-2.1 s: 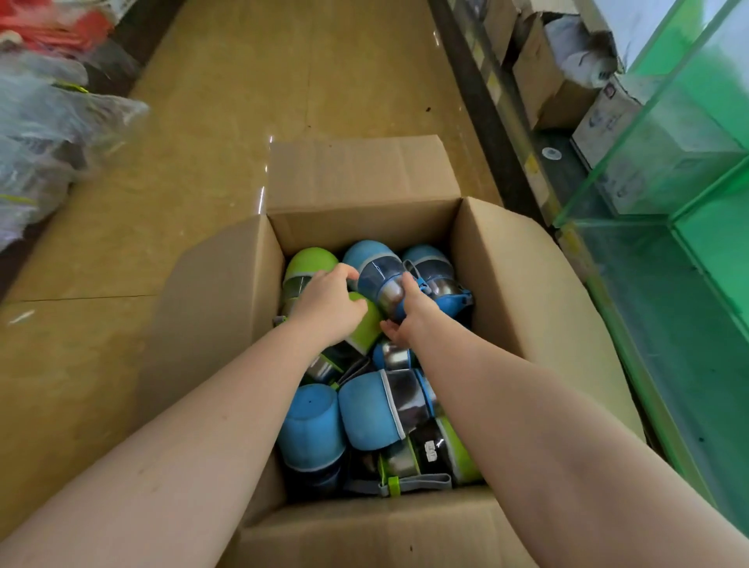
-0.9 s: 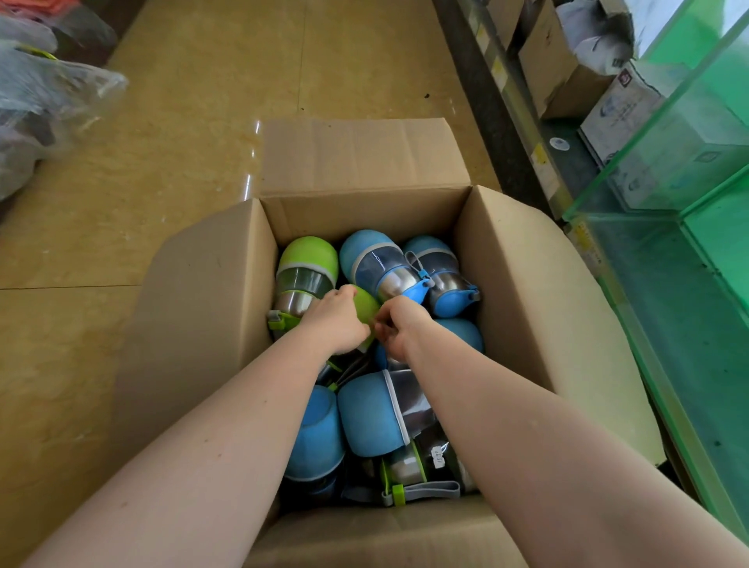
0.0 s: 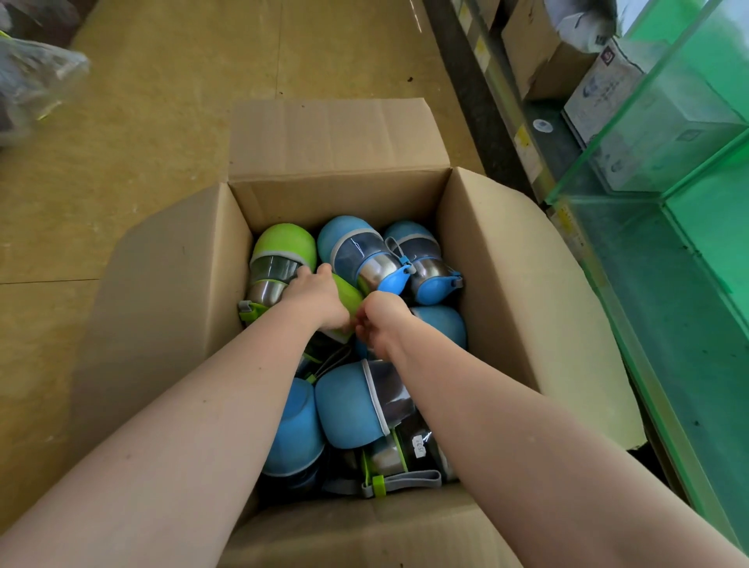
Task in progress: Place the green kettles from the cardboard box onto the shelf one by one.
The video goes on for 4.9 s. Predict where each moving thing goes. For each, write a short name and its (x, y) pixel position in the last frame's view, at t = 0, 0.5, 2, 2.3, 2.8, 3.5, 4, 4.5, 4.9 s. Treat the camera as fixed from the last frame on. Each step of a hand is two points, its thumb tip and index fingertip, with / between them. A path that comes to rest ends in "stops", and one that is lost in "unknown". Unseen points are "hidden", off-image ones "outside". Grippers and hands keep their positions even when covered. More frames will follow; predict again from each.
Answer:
green-sleeved glass kettle: (339, 310) (338, 320) (266, 3) outside hidden hidden hidden hidden hidden
left hand: (346, 324)/(327, 268) (364, 328)/(326, 270) (339, 83)/(267, 7) outside unknown
right hand: (364, 316)/(360, 306) (375, 322)/(375, 314) outside unknown

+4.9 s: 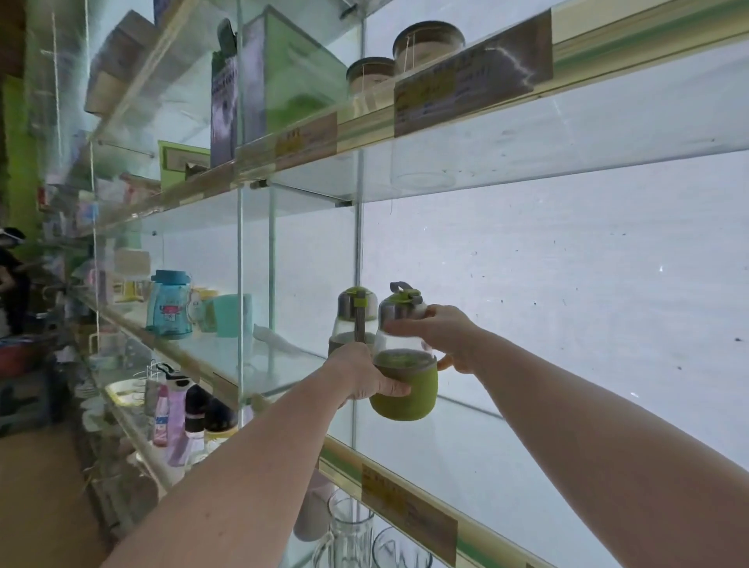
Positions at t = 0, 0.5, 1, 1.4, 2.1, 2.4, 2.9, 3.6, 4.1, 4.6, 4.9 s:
green-sleeved glass kettle: (404, 357) (399, 353) (401, 352) (404, 352) (378, 366) stops
left hand: (411, 387)/(387, 366) (401, 381)/(382, 357) (409, 376)/(377, 348) (366, 337)/(338, 312) outside unknown
right hand: (382, 329)/(399, 329) (390, 332)/(405, 325) (400, 328)/(408, 324) (396, 300)/(425, 289) outside unknown

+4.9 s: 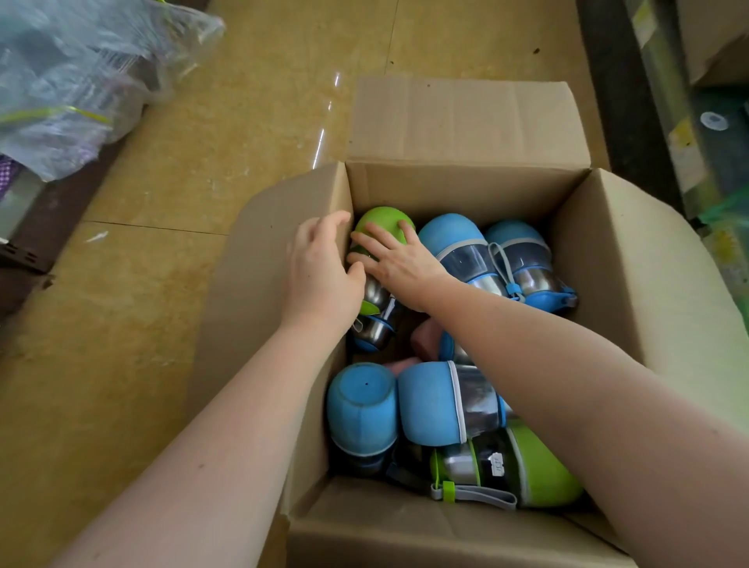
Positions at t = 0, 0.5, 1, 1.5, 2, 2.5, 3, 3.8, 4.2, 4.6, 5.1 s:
green-sleeved glass kettle: (377, 255) (380, 257) (382, 257) (381, 244) (396, 89) hidden hidden hidden hidden hidden hidden
left hand: (354, 260)/(345, 210) (344, 247)/(336, 204) (328, 226)/(313, 189) (285, 184)/(261, 146) (292, 42)/outside unknown
right hand: (374, 269)/(348, 244) (391, 285)/(357, 236) (365, 266)/(385, 217) (334, 218)/(385, 178) (329, 63)/(400, 30) unknown

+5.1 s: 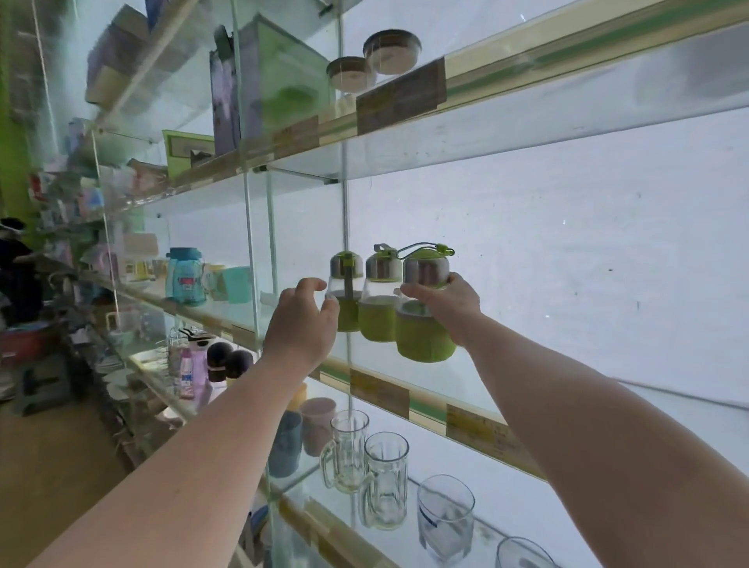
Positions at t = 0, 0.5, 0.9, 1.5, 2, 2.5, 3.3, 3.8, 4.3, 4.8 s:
left hand: (328, 287)/(323, 273) (362, 290)/(354, 276) (359, 296)/(350, 281) (215, 365)/(208, 349) outside outside outside outside outside outside
right hand: (402, 283)/(427, 280) (397, 284)/(424, 285) (405, 284)/(434, 281) (236, 349)/(246, 315) outside outside outside outside outside outside

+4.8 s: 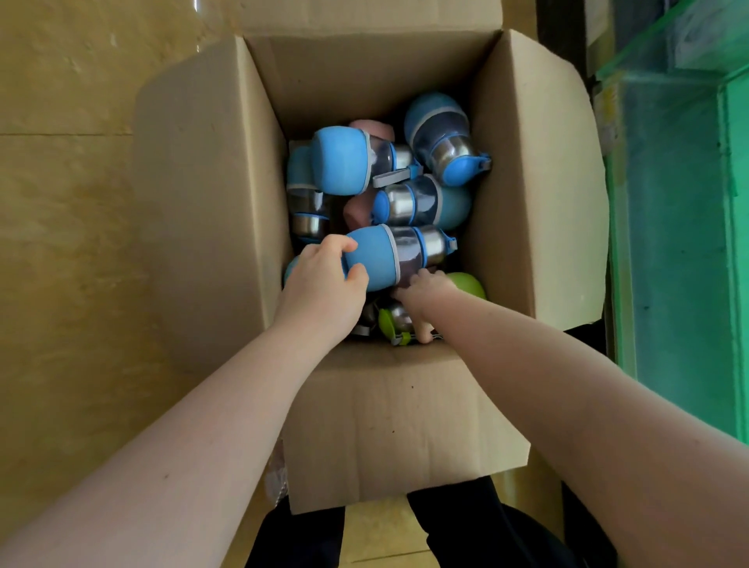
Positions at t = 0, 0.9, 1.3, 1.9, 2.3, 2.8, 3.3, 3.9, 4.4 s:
green-sleeved glass kettle with sticker: (431, 309) (432, 240) hidden hidden hidden hidden hidden hidden hidden
left hand: (353, 257)/(351, 234) (405, 114)/(386, 42) unknown
right hand: (422, 325)/(399, 287) (418, 239)/(435, 148) unknown

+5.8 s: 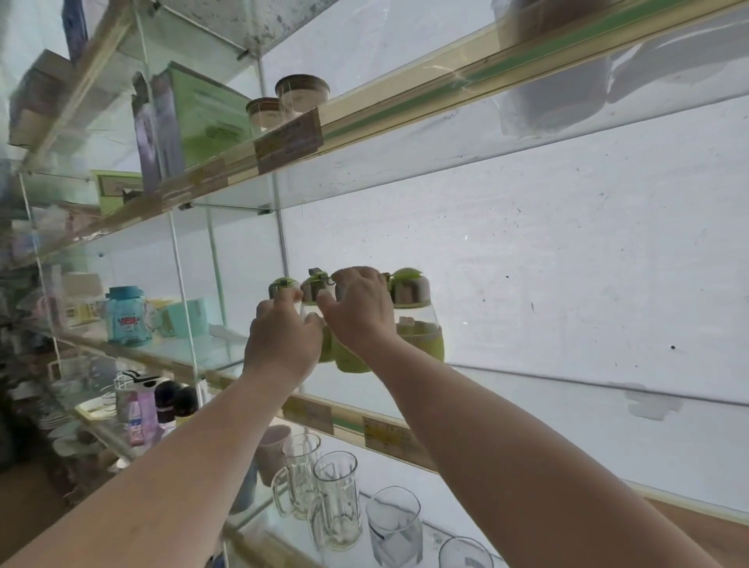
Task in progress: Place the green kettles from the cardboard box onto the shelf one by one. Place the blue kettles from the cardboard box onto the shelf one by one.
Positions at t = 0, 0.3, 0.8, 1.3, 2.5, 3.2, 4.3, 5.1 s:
left hand: (311, 305)/(296, 283) (185, 375)/(175, 354) outside outside outside outside outside outside
right hand: (321, 285)/(334, 270) (200, 376)/(200, 386) outside outside outside outside outside outside

